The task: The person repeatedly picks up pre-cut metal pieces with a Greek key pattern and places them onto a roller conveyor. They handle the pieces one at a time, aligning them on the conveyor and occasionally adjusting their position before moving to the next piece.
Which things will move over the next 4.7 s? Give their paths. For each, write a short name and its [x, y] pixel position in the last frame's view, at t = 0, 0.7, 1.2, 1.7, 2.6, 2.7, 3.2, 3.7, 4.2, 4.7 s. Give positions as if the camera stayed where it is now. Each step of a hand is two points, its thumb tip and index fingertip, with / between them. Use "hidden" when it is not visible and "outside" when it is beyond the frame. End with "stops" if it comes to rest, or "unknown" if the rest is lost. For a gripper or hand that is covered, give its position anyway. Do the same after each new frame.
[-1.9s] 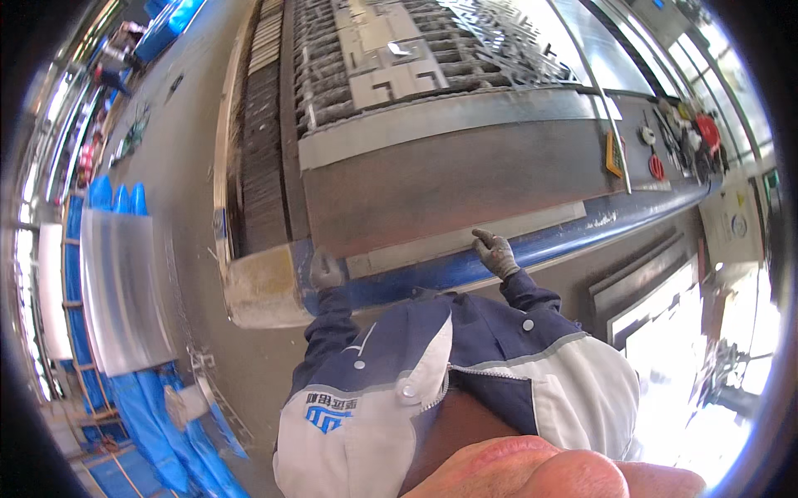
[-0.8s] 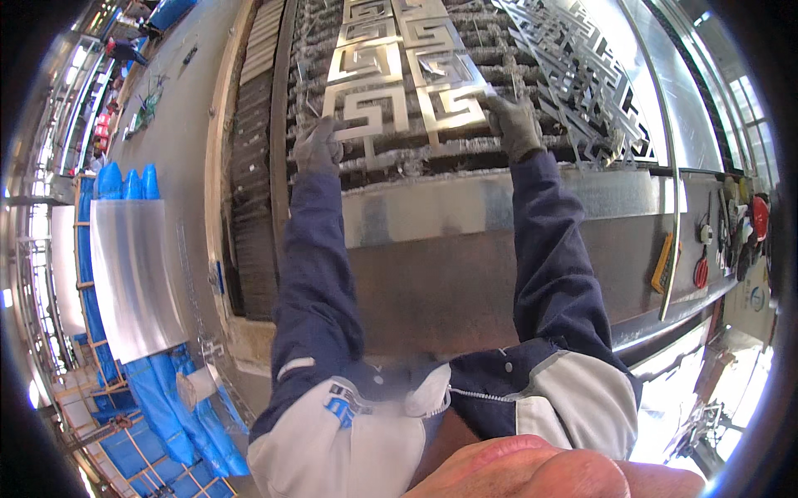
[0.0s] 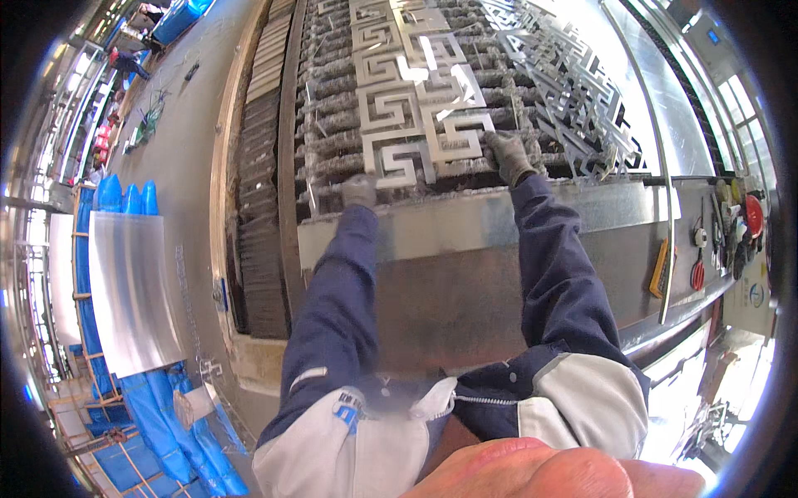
Greek key metal strip: [380, 81] [358, 78] [368, 73] [363, 63] [343, 64] [348, 57] [324, 89] [306, 158] [285, 205] [265, 263]
Greek key metal strip: [443, 71] [474, 66] [465, 59] [466, 64] [464, 73] [462, 63] [471, 56] [464, 65] [461, 71] [467, 122]
left hand: [348, 145]/[344, 152] [348, 153]/[351, 157] [314, 164]/[312, 161] [316, 131]/[317, 131] [307, 129]/[316, 131] [301, 131]/[313, 137] [252, 209]/[262, 210] [230, 312]/[246, 325] [216, 350]/[231, 356] [211, 408]/[222, 408]
right hand: [491, 113]/[491, 120] [517, 122]/[514, 127] [525, 98]/[519, 98] [513, 115]/[507, 120] [504, 135]/[499, 138] [503, 135]/[500, 139] [514, 122]/[508, 130] [512, 106]/[509, 111] [502, 141]/[499, 148] [508, 217]/[501, 223]

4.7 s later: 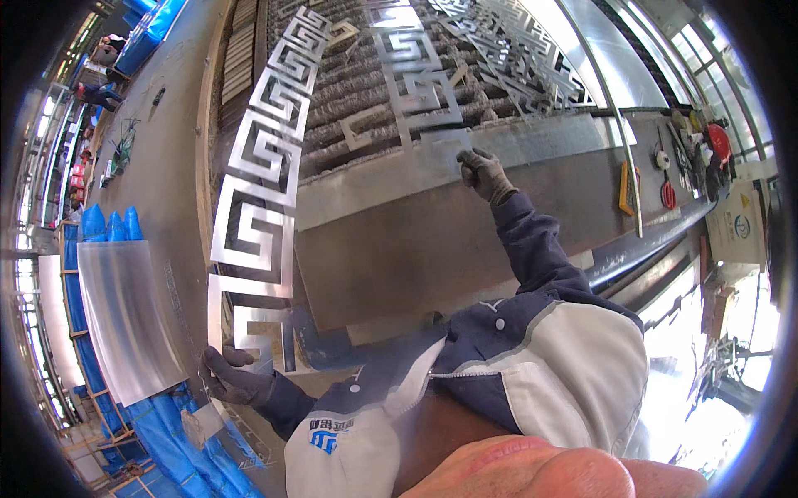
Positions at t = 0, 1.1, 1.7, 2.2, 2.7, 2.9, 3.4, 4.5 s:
Greek key metal strip: [266, 156] [313, 203] [310, 166] [317, 203] [334, 206] [339, 210] [328, 199] [280, 271]
Greek key metal strip: [413, 72] [400, 196] [375, 175] [355, 185] [336, 201] [341, 205] [331, 194] [279, 268]
left hand: [210, 346]/[221, 348] [352, 284]/[350, 279] [334, 271]/[332, 274] [320, 314]/[303, 310] [324, 310]/[315, 307] [328, 310]/[316, 306] [318, 310]/[314, 312] [251, 382]/[252, 373]
right hand: [463, 147]/[459, 155] [419, 328]/[413, 321] [392, 312]/[385, 310] [377, 230]/[368, 202] [354, 234]/[350, 214] [354, 235]/[351, 215] [328, 206]/[343, 199] [252, 285]/[252, 272]

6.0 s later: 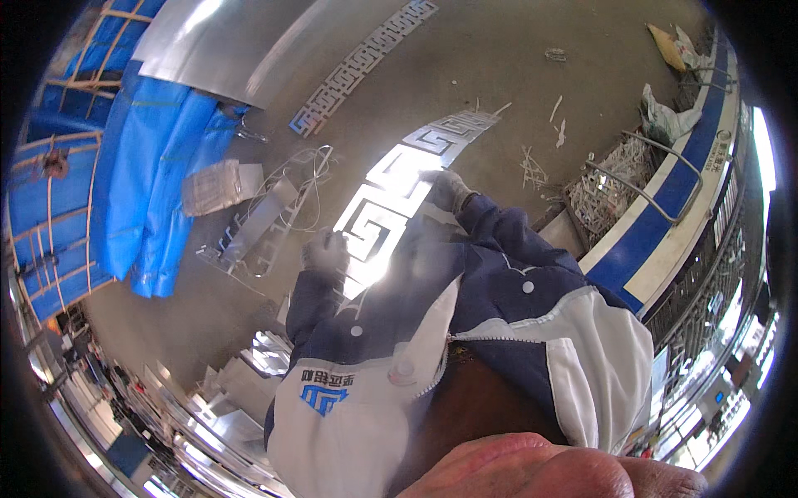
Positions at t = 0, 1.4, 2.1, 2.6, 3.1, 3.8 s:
Greek key metal strip: [401, 178] [422, 78] [422, 78] [422, 78] [422, 78] hidden
Greek key metal strip: [405, 176] [422, 78] [422, 78] [422, 78] [422, 78] hidden
left hand: [340, 234]/[337, 235] [357, 156]/[355, 148] [513, 271]/[511, 263] [558, 394]/[569, 394] [575, 402]/[588, 402] [588, 398]/[601, 396]
right hand: [423, 171]/[417, 170] [457, 179]/[461, 177] [495, 369]/[498, 362] [494, 398]/[494, 393] [523, 421]/[523, 417] [579, 438]/[579, 432]

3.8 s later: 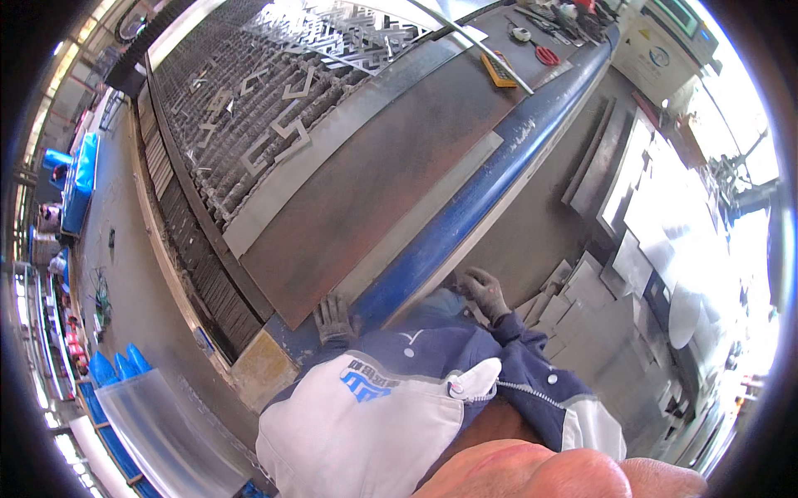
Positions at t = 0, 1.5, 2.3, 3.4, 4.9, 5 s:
metal lattice panel: [318, 37] [322, 70] [351, 108] [321, 107] [287, 153] [286, 153]
left hand: [355, 316]/[339, 297] [410, 207]/[390, 202] [372, 107]/[370, 111] [338, 105]/[343, 107] [339, 278]/[345, 278] [340, 277]/[346, 277]
right hand: [467, 281]/[466, 272] [380, 53]/[377, 55] [420, 96]/[413, 97] [410, 46]/[409, 50] [389, 51]/[387, 46] [389, 51]/[387, 47]

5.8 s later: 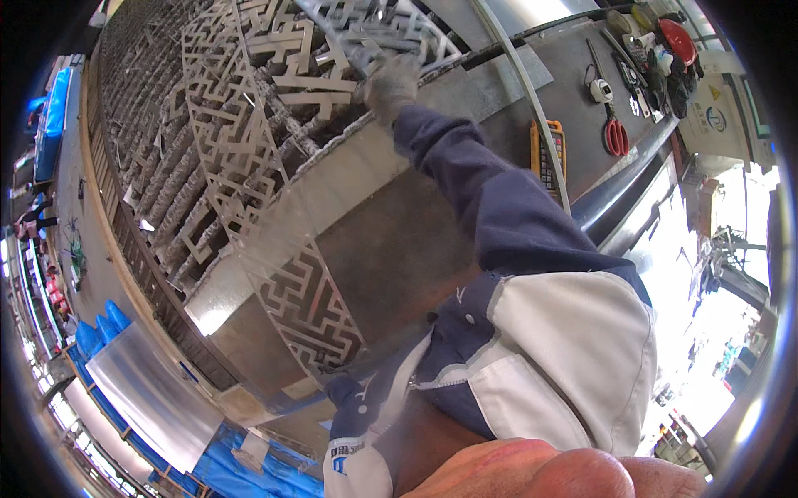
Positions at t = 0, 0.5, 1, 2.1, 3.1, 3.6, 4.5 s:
metal lattice panel: [247, 187] [246, 191] [264, 176] [283, 217] [350, 243] [271, 341] [291, 433]
metal lattice panel: [374, 27] [341, 38] [299, 31] [273, 253] [350, 285] [271, 382] [286, 442]
left hand: [311, 369]/[316, 362] [316, 359]/[320, 352] [321, 346]/[322, 338] [330, 380]/[324, 365] [399, 465]/[385, 451] [362, 461]/[359, 453] [378, 482]/[381, 477]
right hand: [375, 80]/[377, 68] [337, 100]/[342, 88] [304, 156]/[296, 139] [341, 424]/[324, 414] [344, 222]/[337, 242] [284, 413]/[279, 409] [288, 458]/[292, 453]

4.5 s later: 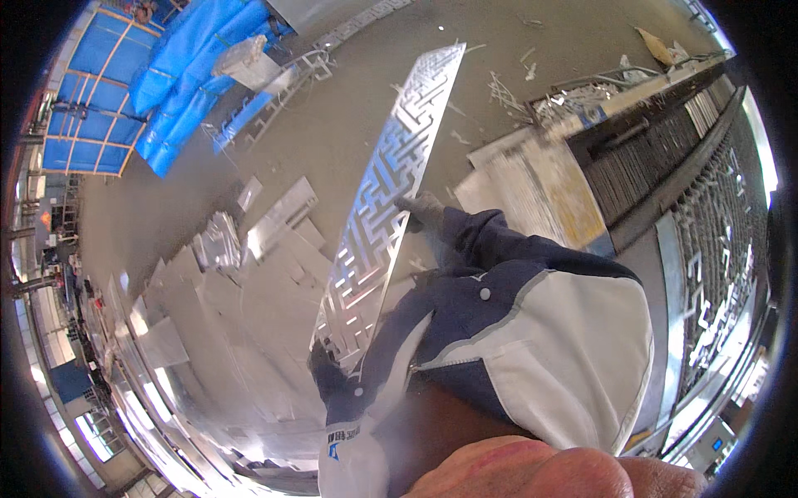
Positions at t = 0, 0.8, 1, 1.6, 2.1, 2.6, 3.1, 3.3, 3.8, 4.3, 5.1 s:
metal lattice panel: [389, 187] [354, 114] [347, 70] outside outside outside outside outside outside hidden hidden
metal lattice panel: [391, 184] [357, 113] [350, 68] outside outside outside outside outside outside hidden hidden
left hand: [316, 340]/[323, 341] [254, 127]/[260, 132] [252, 61]/[257, 66] outside outside outside outside outside outside [491, 47]/[493, 50] [512, 191]/[529, 199]
right hand: [398, 203]/[400, 208] [375, 78]/[375, 83] [372, 33]/[371, 39] outside outside outside outside outside [428, 58]/[425, 61] [360, 89]/[360, 90] [336, 239]/[336, 238]

